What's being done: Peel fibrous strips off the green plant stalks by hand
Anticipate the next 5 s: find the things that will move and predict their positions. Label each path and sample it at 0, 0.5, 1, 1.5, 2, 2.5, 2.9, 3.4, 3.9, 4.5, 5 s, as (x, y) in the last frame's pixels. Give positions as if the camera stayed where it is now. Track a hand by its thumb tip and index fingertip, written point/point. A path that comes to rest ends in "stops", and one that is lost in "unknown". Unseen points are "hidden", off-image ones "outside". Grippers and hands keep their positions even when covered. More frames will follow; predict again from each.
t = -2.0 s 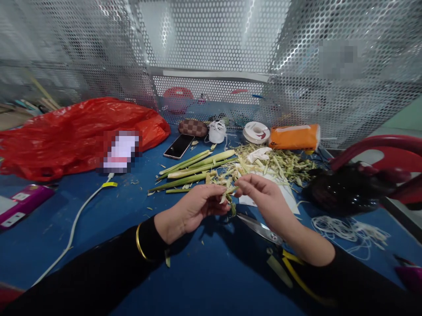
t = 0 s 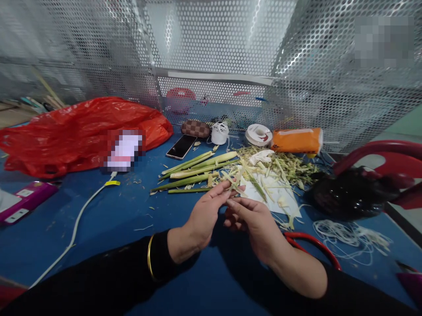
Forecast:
small frayed green stalk piece: (233, 188) (236, 190) (233, 196) (228, 194) (228, 192) (228, 192) (232, 198) (234, 202) (235, 204) (238, 206) (236, 199)
left hand: (233, 192)/(237, 182) (238, 191)/(241, 187) (236, 193)/(237, 199) (233, 187)/(233, 191) (235, 193)/(233, 192) (234, 194)/(230, 190) (236, 194)/(236, 196) (241, 203)/(240, 205) (242, 201)/(239, 215) (243, 209)/(242, 223) (237, 195)/(240, 209)
right hand: (227, 200)/(226, 207) (229, 198)/(233, 207) (225, 208)/(229, 216) (221, 205)/(229, 217) (235, 197)/(240, 212) (234, 204)/(244, 220) (240, 185)/(241, 192) (241, 191)/(245, 199) (242, 186)/(240, 187) (240, 195)/(241, 200) (243, 182)/(240, 187)

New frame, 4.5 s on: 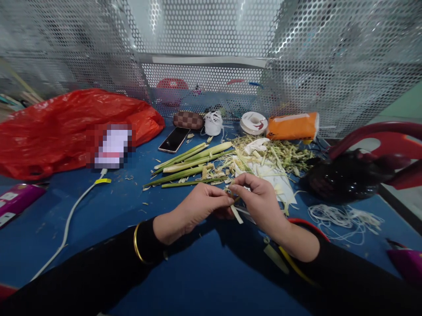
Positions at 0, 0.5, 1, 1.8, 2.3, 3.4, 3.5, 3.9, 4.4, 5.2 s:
small frayed green stalk piece: (231, 197) (228, 190) (226, 186) (223, 186) (224, 186) (225, 192) (225, 192) (224, 190) (224, 188) (225, 194)
left hand: (236, 200)/(236, 214) (229, 186)/(233, 200) (219, 174)/(222, 183) (223, 186)/(221, 187) (228, 187)/(225, 186) (224, 197)/(223, 184) (225, 198)/(224, 185) (222, 194)/(225, 183) (228, 193)/(222, 191) (227, 192)/(226, 190)
right hand: (233, 186)/(234, 191) (235, 172)/(233, 178) (226, 185)/(228, 192) (224, 190)/(229, 201) (223, 191)/(227, 198) (223, 190)/(228, 201) (222, 192)/(228, 203) (227, 185)/(229, 194) stops

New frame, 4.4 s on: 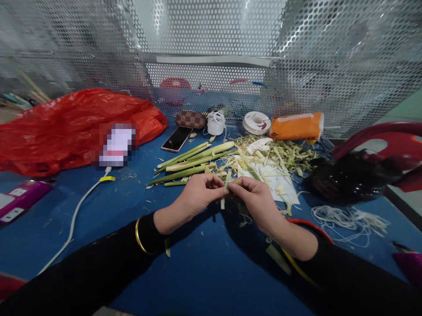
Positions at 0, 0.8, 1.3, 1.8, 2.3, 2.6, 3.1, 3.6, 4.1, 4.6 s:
small frayed green stalk piece: (226, 187) (227, 193) (228, 190) (229, 188) (232, 179) (227, 181) (221, 182) (230, 193) stops
left hand: (230, 192)/(225, 190) (229, 191)/(228, 189) (229, 189)/(228, 182) (226, 188)/(227, 173) (227, 176)/(229, 185) (222, 169)/(229, 180) (225, 175)/(224, 182) (232, 180)/(229, 189) (233, 193)/(230, 189) (233, 194)/(230, 190)
right hand: (229, 185)/(232, 194) (229, 186)/(234, 192) (227, 183)/(230, 187) (228, 184)/(231, 187) (238, 180)/(238, 182) (232, 186)/(226, 181) (234, 191)/(220, 180) (230, 181)/(234, 189) (232, 181)/(239, 193) (228, 183)/(235, 192)

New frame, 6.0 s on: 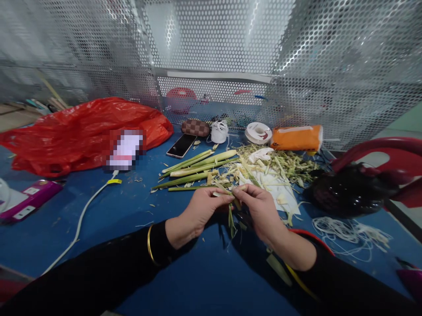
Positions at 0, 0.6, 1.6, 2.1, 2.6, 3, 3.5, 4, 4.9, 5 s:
small frayed green stalk piece: (231, 201) (231, 196) (231, 188) (232, 190) (233, 192) (233, 193) (235, 195) (235, 195) (231, 192) (230, 192)
left hand: (238, 198)/(233, 198) (236, 193)/(230, 191) (239, 195)/(231, 195) (235, 199)/(230, 199) (235, 200)/(231, 202) (234, 194)/(232, 198) (238, 206)/(232, 207) (240, 203)/(234, 204) (237, 193)/(233, 195) (235, 192)/(233, 194)
right hand: (233, 189)/(238, 198) (238, 184)/(239, 189) (233, 190)/(231, 191) (232, 195)/(235, 196) (235, 190)/(239, 197) (234, 188)/(236, 193) (235, 191)/(241, 198) (237, 189)/(242, 196) (234, 189)/(235, 194) (235, 189)/(235, 194)

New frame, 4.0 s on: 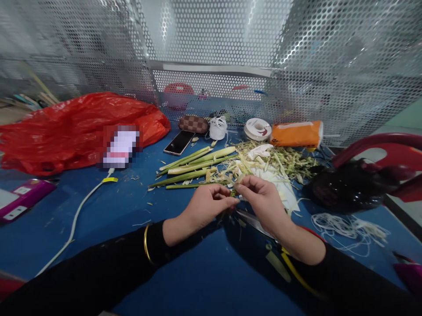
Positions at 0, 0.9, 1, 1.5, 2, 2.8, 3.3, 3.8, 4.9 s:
small frayed green stalk piece: (233, 192) (230, 189) (229, 190) (224, 195) (227, 193) (227, 191) (230, 195) (235, 199) (237, 205)
left hand: (239, 200)/(233, 201) (235, 190)/(232, 193) (234, 189)/(231, 192) (238, 197)/(230, 199) (235, 196)/(235, 198) (235, 194)/(231, 194) (240, 202)/(236, 204) (239, 200)/(237, 209) (240, 208)/(237, 216)
right hand: (236, 187)/(241, 193) (233, 187)/(234, 191) (233, 187)/(234, 192) (231, 191)/(230, 194) (232, 188)/(233, 193) (235, 189)/(233, 188) (231, 189)/(231, 191) (235, 185)/(242, 194) (229, 194)/(238, 200)

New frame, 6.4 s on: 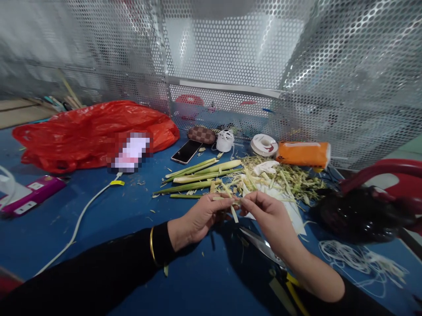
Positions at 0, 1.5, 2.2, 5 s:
small frayed green stalk piece: (233, 203) (234, 204) (232, 206) (239, 217)
thick pale-tipped green stalk: (216, 169) (216, 169) (216, 169) (222, 179)
left hand: (238, 201)/(238, 203) (239, 216)/(233, 210) (235, 207)/(234, 210) (216, 180)/(229, 178)
right hand: (242, 198)/(243, 208) (234, 208)/(240, 214) (253, 191)/(252, 193) unknown

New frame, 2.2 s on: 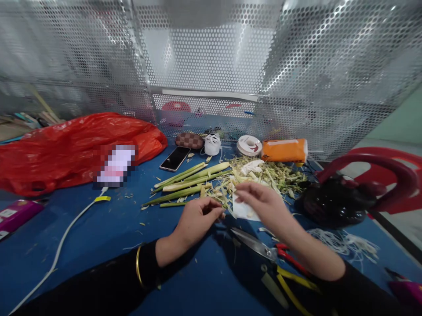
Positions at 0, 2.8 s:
small frayed green stalk piece: (224, 209) (231, 218)
thick pale-tipped green stalk: (204, 173) (211, 184)
left hand: (224, 210)/(224, 213) (206, 185)/(218, 182)

